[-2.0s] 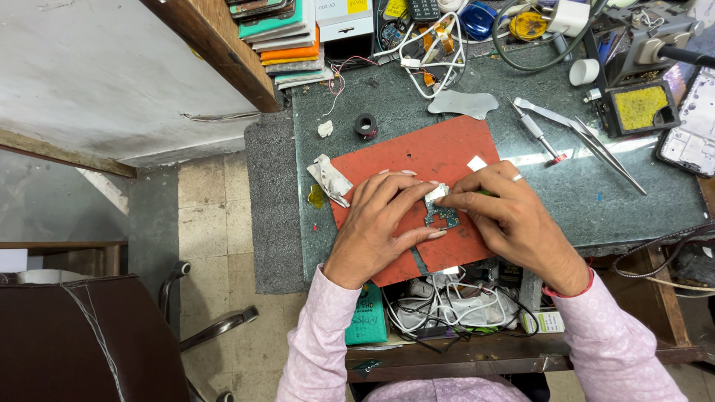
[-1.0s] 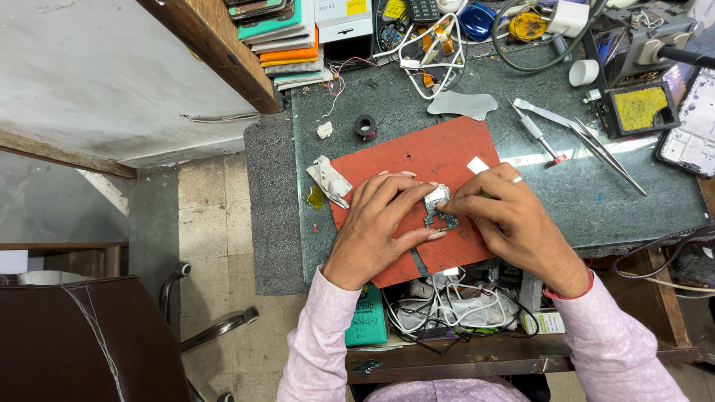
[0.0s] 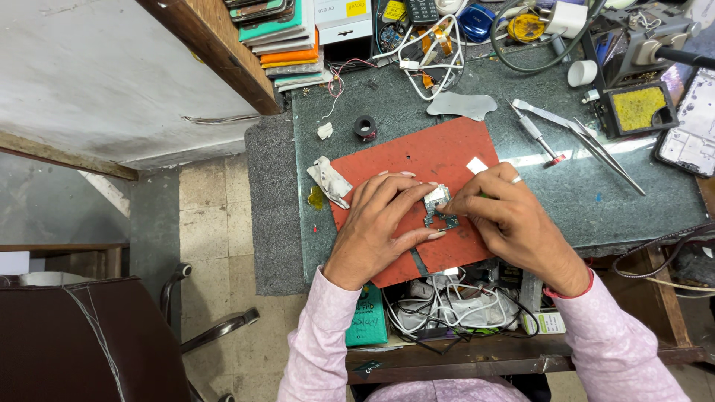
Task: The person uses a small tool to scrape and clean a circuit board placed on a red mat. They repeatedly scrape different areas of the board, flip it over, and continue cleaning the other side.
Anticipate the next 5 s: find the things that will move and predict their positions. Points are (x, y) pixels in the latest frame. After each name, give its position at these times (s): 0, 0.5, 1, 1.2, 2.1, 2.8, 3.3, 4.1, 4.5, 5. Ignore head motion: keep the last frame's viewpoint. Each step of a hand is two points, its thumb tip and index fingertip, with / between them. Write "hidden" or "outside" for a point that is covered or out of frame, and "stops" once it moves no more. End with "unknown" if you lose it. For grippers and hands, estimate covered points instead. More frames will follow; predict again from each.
right hand: (471, 215)/(448, 209) (473, 208)/(450, 203) (480, 203)/(455, 197) (470, 211)/(448, 204) (474, 205)/(451, 199) (476, 209)/(454, 202) (473, 217)/(450, 215) (478, 207)/(450, 203) (476, 207)/(448, 204) (490, 211)/(462, 200)

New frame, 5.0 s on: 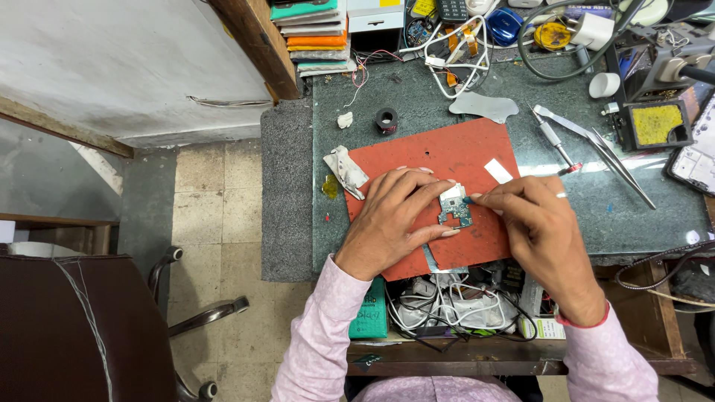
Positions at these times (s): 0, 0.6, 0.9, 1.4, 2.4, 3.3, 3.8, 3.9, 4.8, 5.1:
small green circuit board: (455, 207) (450, 214) (447, 219) (443, 224) (446, 199) stops
blue and green toothbrush: (495, 210) (503, 224) (509, 228) (506, 235) (482, 234) (454, 217) (454, 220) (453, 221) (459, 213) (459, 215)
left hand: (450, 237)/(448, 183) (429, 234)/(460, 189) (444, 236)/(457, 193) (417, 221)/(449, 197) (446, 224)/(423, 191) (439, 226)/(429, 189) (438, 223)/(430, 187) (439, 225)/(432, 183) (440, 222)/(431, 189) (440, 221)/(431, 189)
right hand: (508, 212)/(481, 199) (495, 225)/(492, 198) (497, 225)/(498, 200) (493, 237)/(494, 209) (476, 245)/(477, 209) (455, 241)/(450, 208) (459, 250)/(451, 219) (461, 253)/(453, 222) (465, 246)/(461, 215) (465, 249)/(460, 216)

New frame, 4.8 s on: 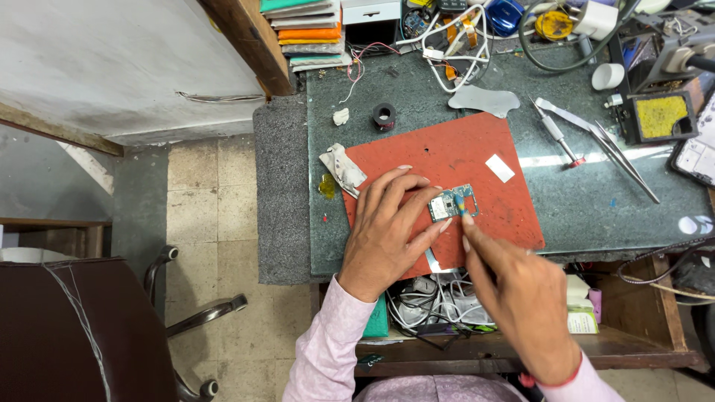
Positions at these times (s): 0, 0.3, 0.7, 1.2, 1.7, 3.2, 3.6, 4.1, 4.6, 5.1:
blue and green toothbrush: (465, 217) (465, 218) (465, 216) (468, 214) (472, 209) (476, 207) (471, 202) (473, 198) (468, 197) (460, 207)
right hand: (470, 251)/(466, 218) (470, 254)/(466, 220) (469, 253)/(466, 223) (472, 249)/(469, 218) (472, 239)/(471, 210) (478, 242)/(476, 207) (475, 238)/(471, 205) (475, 231)/(472, 199) (472, 228)/(469, 200) (460, 237)/(460, 206)

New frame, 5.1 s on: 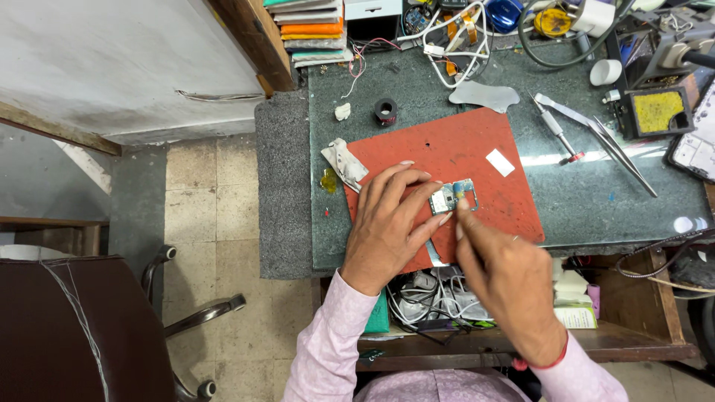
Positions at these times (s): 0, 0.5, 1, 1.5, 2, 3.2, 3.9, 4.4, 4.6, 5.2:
blue and green toothbrush: (461, 201) (473, 188) (476, 188) (467, 193) (455, 203) (455, 213) (454, 210) (458, 217) (454, 203) (458, 213)
right hand: (462, 230)/(461, 199) (471, 218)/(469, 192) (477, 219)/(477, 192) (469, 227)/(468, 199) (461, 237)/(455, 204) (462, 248)/(454, 211) (461, 245)/(455, 212) (467, 255)/(457, 218) (461, 240)/(455, 208) (465, 252)/(459, 216)

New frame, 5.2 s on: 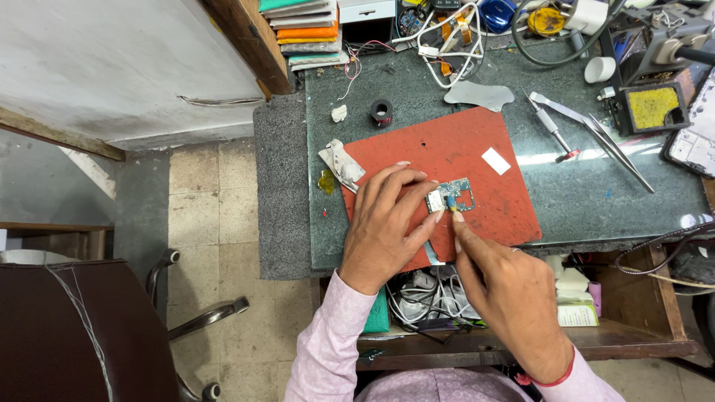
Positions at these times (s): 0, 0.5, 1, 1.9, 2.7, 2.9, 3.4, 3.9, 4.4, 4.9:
blue and green toothbrush: (455, 212) (456, 211) (460, 204) (460, 210) (459, 213) (457, 201) (456, 198) (453, 199) stops
right hand: (462, 250)/(455, 215) (464, 249)/(457, 215) (465, 240)/(458, 205) (467, 249)/(461, 212) (466, 253)/(460, 215) (463, 239)/(457, 204) (462, 234)/(456, 201) (460, 234)/(454, 202) stops

